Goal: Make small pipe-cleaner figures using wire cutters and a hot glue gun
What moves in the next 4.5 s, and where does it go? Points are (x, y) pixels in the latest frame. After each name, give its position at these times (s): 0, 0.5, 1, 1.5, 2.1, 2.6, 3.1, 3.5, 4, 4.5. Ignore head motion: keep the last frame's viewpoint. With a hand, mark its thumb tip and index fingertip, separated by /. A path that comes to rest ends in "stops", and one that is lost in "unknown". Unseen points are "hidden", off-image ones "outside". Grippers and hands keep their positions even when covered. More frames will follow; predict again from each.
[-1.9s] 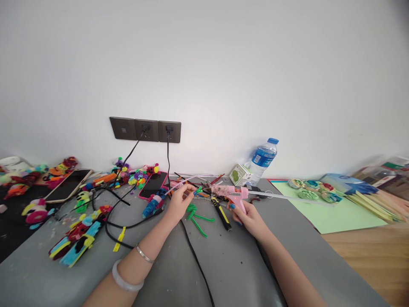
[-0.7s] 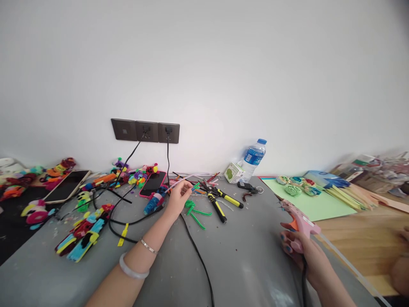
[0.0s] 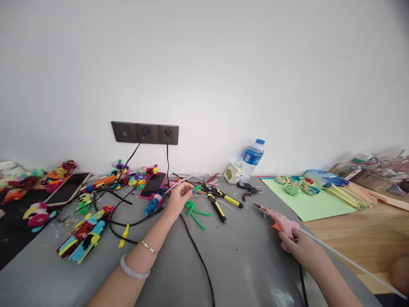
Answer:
pink hot glue gun: (284, 225) (276, 223) stops
yellow and black wire cutters: (215, 195) (215, 195) (216, 196) (221, 194) (235, 192) (210, 201) stops
short green pipe cleaner: (197, 188) (198, 189) (197, 187) (197, 186) (192, 183) (189, 179) (191, 181) stops
left hand: (193, 191)/(194, 189) (193, 191)/(194, 189) (192, 188)/(193, 188) (192, 187)/(192, 187) (189, 184)/(188, 183) (186, 181)/(185, 184) (188, 182)/(188, 184) stops
right hand: (277, 232)/(288, 246) (278, 227)/(286, 234) (220, 213)/(225, 198) (231, 210)/(233, 197) (232, 209)/(234, 196) (217, 217)/(215, 198) (217, 219)/(215, 199) stops

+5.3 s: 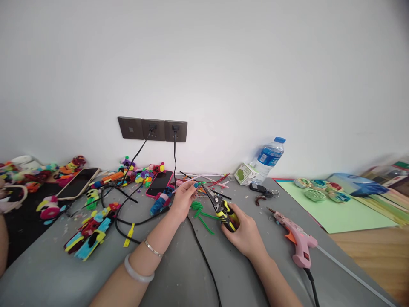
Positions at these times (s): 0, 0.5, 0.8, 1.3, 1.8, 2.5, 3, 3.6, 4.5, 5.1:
yellow and black wire cutters: (223, 209) (223, 209) (223, 209) (221, 208) (223, 206) (216, 181) (218, 181) (211, 185) (208, 187) (209, 188)
short green pipe cleaner: (199, 183) (200, 184) (199, 184) (196, 186) (198, 181) (198, 166) (200, 164) (191, 171) (187, 177) (186, 179)
left hand: (199, 184)/(197, 184) (200, 186)/(198, 185) (199, 186)/(196, 186) (191, 180)/(192, 185) (189, 180)/(191, 185) (188, 179)/(191, 184) (189, 180)/(192, 184) stops
right hand: (226, 224)/(223, 209) (225, 223)/(223, 209) (226, 223)/(222, 208) (224, 223)/(221, 207) (225, 219)/(221, 204) (220, 192)/(218, 182) (219, 191)/(218, 182) (217, 195)/(213, 188) (216, 197)/(210, 185) (216, 198)/(209, 185)

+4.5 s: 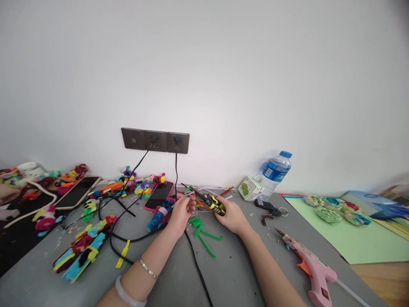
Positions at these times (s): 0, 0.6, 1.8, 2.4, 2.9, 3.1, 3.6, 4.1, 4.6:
left hand: (193, 196)/(194, 199) (191, 195)/(193, 199) (189, 193)/(185, 203) (186, 190)/(184, 203) (191, 200)/(186, 197) (192, 200)/(186, 196) (190, 201)/(188, 197) (190, 204)/(189, 198) (193, 203)/(190, 197)

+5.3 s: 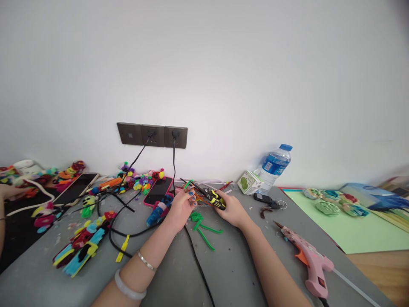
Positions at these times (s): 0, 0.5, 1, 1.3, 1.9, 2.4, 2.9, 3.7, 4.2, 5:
left hand: (195, 193)/(191, 189) (194, 192)/(192, 189) (198, 194)/(196, 188) (198, 193)/(193, 190) (199, 195)/(194, 190) (199, 194)/(195, 190) (199, 194)/(197, 191) (200, 195)/(195, 192) (200, 195)/(197, 192) (203, 198)/(201, 194)

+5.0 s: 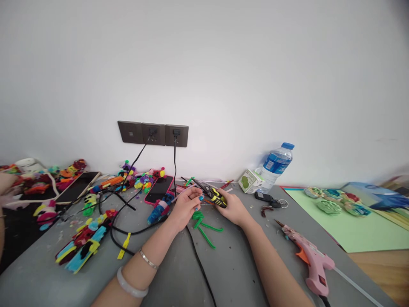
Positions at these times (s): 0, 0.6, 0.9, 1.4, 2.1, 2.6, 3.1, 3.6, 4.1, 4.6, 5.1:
yellow and black wire cutters: (213, 194) (214, 195) (213, 194) (214, 194) (215, 196) (218, 189) (226, 188) (243, 218) (235, 221) stops
short green pipe cleaner: (190, 181) (190, 181) (190, 180) (191, 180) (190, 183) (188, 182) (195, 186) (205, 198) (209, 203) (213, 207) (213, 208)
left hand: (204, 197)/(202, 193) (205, 197)/(198, 193) (204, 196)/(200, 193) (192, 186)/(194, 188) (190, 186)/(189, 188) (188, 185)/(187, 185) (193, 190)/(193, 188) (199, 199)/(202, 197) (203, 204)/(205, 202) (208, 209)/(206, 210) (210, 208)/(208, 210)
right hand: (218, 205)/(213, 191) (218, 205)/(213, 191) (218, 205)/(213, 191) (219, 205)/(213, 193) (219, 206)/(212, 192) (221, 202)/(218, 191) (227, 201)/(228, 188) (240, 228)/(251, 225) (233, 229)/(246, 219) (249, 237)/(256, 223) (242, 237)/(250, 224)

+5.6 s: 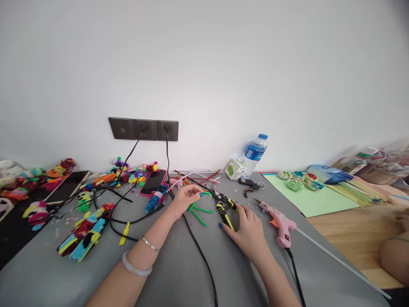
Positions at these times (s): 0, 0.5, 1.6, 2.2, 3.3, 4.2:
yellow and black wire cutters: (223, 203) (230, 205) (221, 211) (223, 211) (222, 212) (224, 206)
short green pipe cleaner: (206, 194) (197, 184) (200, 184) (201, 185) stops
left hand: (204, 194)/(201, 195) (193, 187)/(191, 189) (197, 187)/(197, 185) (198, 187)/(198, 186) (200, 189)/(200, 187) (203, 191)/(201, 192)
right hand: (226, 221)/(235, 203) (233, 223)/(235, 209) (223, 227)/(223, 211) (224, 226)/(224, 211) (224, 226)/(223, 212) (228, 221)/(229, 208)

